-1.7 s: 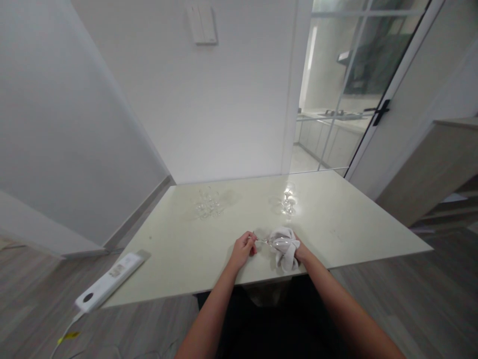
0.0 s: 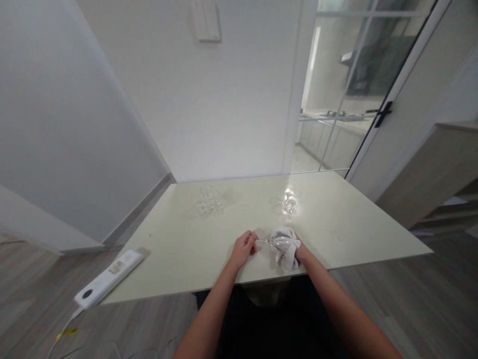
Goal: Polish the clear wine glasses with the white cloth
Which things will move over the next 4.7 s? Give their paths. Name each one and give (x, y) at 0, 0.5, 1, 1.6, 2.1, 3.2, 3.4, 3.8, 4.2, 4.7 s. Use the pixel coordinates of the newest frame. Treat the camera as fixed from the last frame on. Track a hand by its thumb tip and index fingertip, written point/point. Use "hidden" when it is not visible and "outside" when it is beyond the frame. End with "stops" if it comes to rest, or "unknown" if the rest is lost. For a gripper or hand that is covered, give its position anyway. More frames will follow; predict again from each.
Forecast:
white cloth: (287, 251) (287, 252) (288, 250) (288, 249) (284, 244) (266, 252) (268, 250) (261, 248) stops
clear wine glass: (276, 241) (276, 242) (276, 241) (275, 238) (275, 230) (261, 241) (262, 241) (252, 239) (244, 234) (249, 234)
left hand: (256, 235)/(256, 241) (256, 236)/(257, 241) (256, 235)/(257, 241) (254, 234)/(257, 238) (260, 239)/(257, 230) (259, 250)/(255, 236) (260, 251)/(256, 236) (260, 248)/(253, 237) (241, 229)/(243, 226) (247, 230)/(248, 227)
right hand: (280, 243)/(280, 236) (280, 243)/(280, 237) (279, 243)/(279, 236) (279, 239)/(280, 232) (289, 226)/(276, 228) (258, 252)/(254, 241) (259, 250)/(261, 238) (258, 248)/(257, 244) (258, 255)/(258, 238) (262, 251)/(259, 243)

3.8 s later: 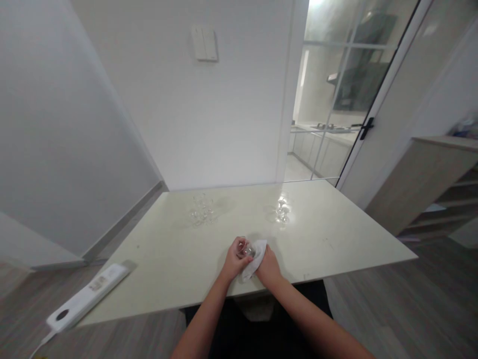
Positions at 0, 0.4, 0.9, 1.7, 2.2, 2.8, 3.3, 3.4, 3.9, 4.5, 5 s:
clear wine glass: (246, 249) (238, 244) (243, 244) (242, 245) (243, 244) (241, 244) (244, 242) stops
left hand: (254, 259)/(247, 247) (236, 239)/(238, 235) (241, 240)/(242, 237) (241, 241)/(239, 235) (240, 241)/(238, 236) (237, 239)/(236, 234) (241, 241)/(240, 235) stops

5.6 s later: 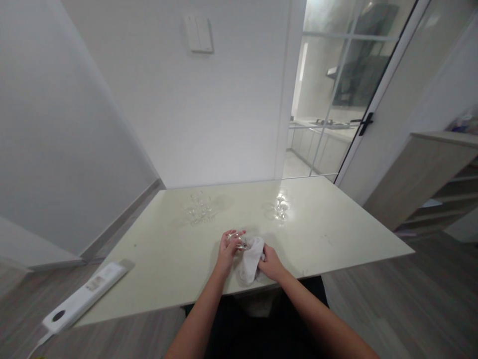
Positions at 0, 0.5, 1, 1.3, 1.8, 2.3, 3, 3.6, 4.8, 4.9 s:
white cloth: (252, 258) (255, 253) (260, 250) (260, 253) (259, 255) (260, 252) (260, 262) hidden (265, 263) (265, 264)
clear wine glass: (239, 241) (238, 239) (242, 238) (235, 238) (245, 240) (228, 245) (246, 263) (247, 261) (255, 255) (255, 256)
left hand: (238, 239)/(235, 233) (234, 237)/(233, 231) (242, 241)/(238, 232) (225, 234)/(229, 231) (241, 242)/(241, 231) (212, 235)/(228, 234) (250, 248)/(258, 256) (251, 257)/(258, 248) (241, 251)/(247, 243) (240, 251)/(246, 243)
right hand: (255, 258)/(251, 248) (260, 251)/(256, 241) (264, 243)/(260, 241) (262, 249)/(258, 244) (261, 245)/(259, 238) (267, 243)/(257, 243) (254, 258)/(251, 247) unknown

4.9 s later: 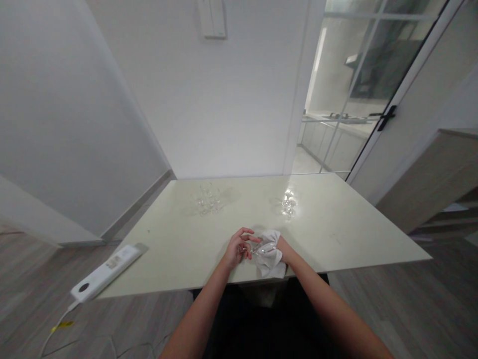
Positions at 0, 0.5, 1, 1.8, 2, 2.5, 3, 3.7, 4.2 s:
white cloth: (271, 256) (271, 256) (270, 252) (277, 259) (274, 263) (277, 268) (286, 258) (299, 234) (299, 234)
clear wine glass: (261, 248) (262, 248) (247, 227) (252, 228) (253, 228) (259, 233) (278, 231) (297, 211) (298, 211)
left hand: (247, 242)/(253, 235) (247, 241)/(252, 234) (242, 234)/(240, 221) (245, 236)/(244, 224) (246, 236)/(245, 224) (254, 241)/(254, 231) (251, 234)/(254, 228) (255, 237)/(257, 233) (255, 237)/(258, 233)
right hand: (261, 250)/(264, 251) (262, 254)/(261, 252) (270, 238)/(269, 230) (272, 233)/(267, 226) (274, 241)/(266, 239) (266, 243)/(266, 236) (284, 229)/(287, 223) (292, 212)/(302, 205) (293, 211)/(304, 203)

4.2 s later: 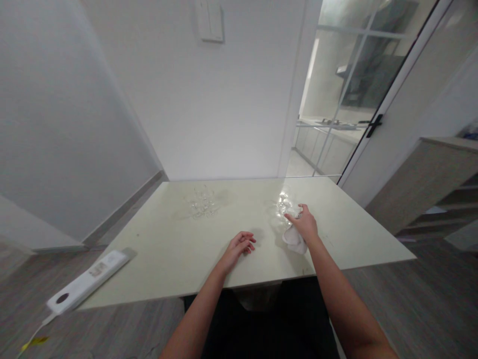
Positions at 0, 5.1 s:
left hand: (250, 241)/(252, 237) (240, 231)/(241, 231)

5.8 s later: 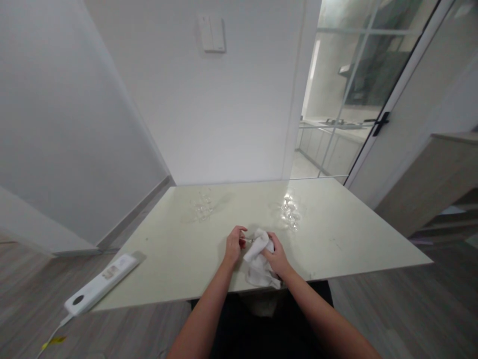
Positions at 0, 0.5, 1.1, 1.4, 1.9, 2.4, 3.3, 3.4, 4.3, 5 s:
white cloth: (260, 259) (260, 260) (261, 259) (260, 259) (263, 259) (263, 269) (264, 272) stops
clear wine glass: (254, 242) (254, 241) (255, 241) (255, 241) (255, 238) (259, 252) stops
left hand: (238, 230)/(246, 231) (240, 229)/(247, 231) (241, 231)/(246, 233) (241, 228)/(245, 233) (237, 227)/(242, 232) (243, 234)/(247, 238) (245, 238)/(247, 241) (245, 239)/(247, 241) (246, 234)/(248, 239) (245, 232)/(248, 237)
right hand: (262, 248)/(264, 235) (261, 251)/(264, 234) (263, 250)/(263, 232) (264, 246)/(257, 239) (269, 241)/(271, 232) (261, 255)/(261, 245) (261, 259)/(259, 249) (261, 259)/(260, 248) (262, 260)/(256, 248) (264, 256)/(262, 246)

